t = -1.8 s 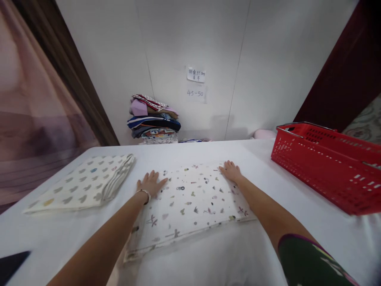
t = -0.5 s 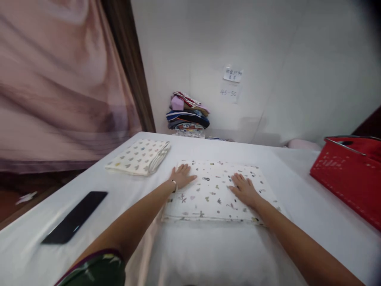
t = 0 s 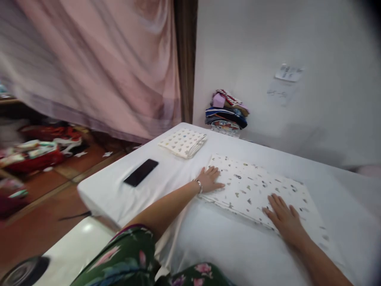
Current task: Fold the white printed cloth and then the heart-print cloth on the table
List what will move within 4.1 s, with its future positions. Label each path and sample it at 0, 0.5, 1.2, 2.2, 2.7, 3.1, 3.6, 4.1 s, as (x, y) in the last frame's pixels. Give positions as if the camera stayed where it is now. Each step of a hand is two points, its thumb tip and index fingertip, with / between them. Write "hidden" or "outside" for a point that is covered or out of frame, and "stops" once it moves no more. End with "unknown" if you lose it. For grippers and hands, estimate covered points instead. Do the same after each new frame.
white printed cloth: (257, 191) (257, 191) (257, 191) (249, 184) (245, 186) (243, 185) stops
left hand: (225, 187)/(221, 172) (229, 208)/(224, 188) (225, 195)/(220, 178) (209, 177)/(207, 172) (209, 179)/(208, 173) (209, 178)/(208, 174) (208, 175)/(210, 174) (206, 172)/(208, 171)

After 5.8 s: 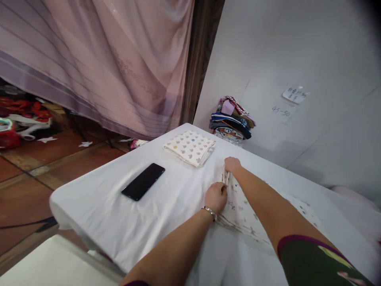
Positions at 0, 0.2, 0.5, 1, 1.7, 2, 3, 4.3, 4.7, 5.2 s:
white printed cloth: (267, 208) (267, 207) (267, 207) (265, 207) (270, 211) (269, 211) (260, 204) (257, 205) (257, 205) (261, 207)
left hand: (224, 189)/(228, 188) (224, 189)/(228, 188) (225, 190)/(228, 188) (221, 192)/(223, 188) (219, 191)/(221, 186) (219, 188)/(221, 184) (220, 187)/(224, 183) stops

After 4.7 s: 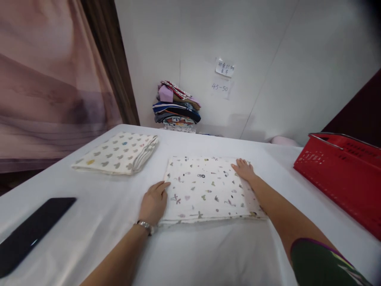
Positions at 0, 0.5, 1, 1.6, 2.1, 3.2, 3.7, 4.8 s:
white printed cloth: (208, 186) (211, 187) (215, 187) (217, 189) (223, 190) (221, 190) (222, 191) (215, 187)
left hand: (163, 191)/(169, 183) (163, 191)/(170, 184) (163, 191)/(169, 182) (167, 193)/(164, 183) (184, 202)/(184, 196) (181, 223)/(180, 219) (157, 222)/(161, 223) (169, 221)/(167, 218)
right hand: (233, 165)/(237, 160) (210, 170)/(214, 162) (197, 184)/(200, 171) (202, 199)/(201, 185) (236, 219)/(231, 207) (232, 219)/(226, 215) (232, 219)/(227, 215) (254, 215)/(247, 208)

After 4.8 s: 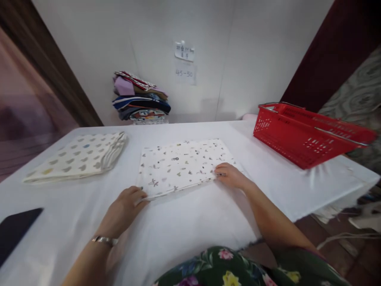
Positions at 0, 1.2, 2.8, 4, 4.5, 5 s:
white printed cloth: (185, 164) (186, 164) (185, 164) (189, 166) (190, 167) (193, 165)
left hand: (147, 199)/(146, 198) (146, 198)/(146, 198) (146, 198)/(145, 198) (139, 206)/(149, 201) (146, 205)/(149, 202) (141, 193)/(141, 195)
right hand: (219, 176)/(214, 173) (238, 169)/(244, 174) (238, 171)/(243, 173) unknown

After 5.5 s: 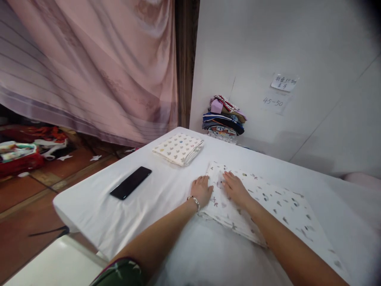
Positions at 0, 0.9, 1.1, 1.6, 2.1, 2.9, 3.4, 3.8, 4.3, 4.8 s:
white printed cloth: (257, 203) (253, 199) (253, 199) (252, 199) (252, 196) (252, 202) (246, 200) stops
right hand: (224, 183)/(221, 175) (210, 161)/(216, 164) (210, 165)/(216, 163) (212, 164)/(213, 163) (211, 166)/(210, 162) (211, 181)/(212, 173) (226, 196)/(227, 185) (280, 197)/(280, 190) (298, 194)/(302, 196) unknown

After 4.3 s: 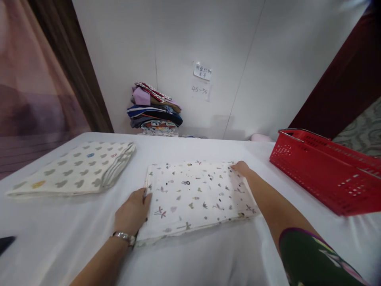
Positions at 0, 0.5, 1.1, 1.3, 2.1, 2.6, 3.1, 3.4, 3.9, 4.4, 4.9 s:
white printed cloth: (195, 193) (195, 193) (195, 193) (196, 192) (200, 191) (202, 189) (201, 196) (204, 195) (205, 193) stops
left hand: (149, 194)/(146, 191) (149, 194)/(145, 191) (149, 195)/(146, 192) (149, 195)/(147, 191) (149, 196)/(149, 193) (152, 194)/(150, 192) (157, 197)/(154, 192) (194, 234)/(195, 222) (189, 228)/(192, 226) (188, 226)/(189, 228) (186, 228)/(186, 231)

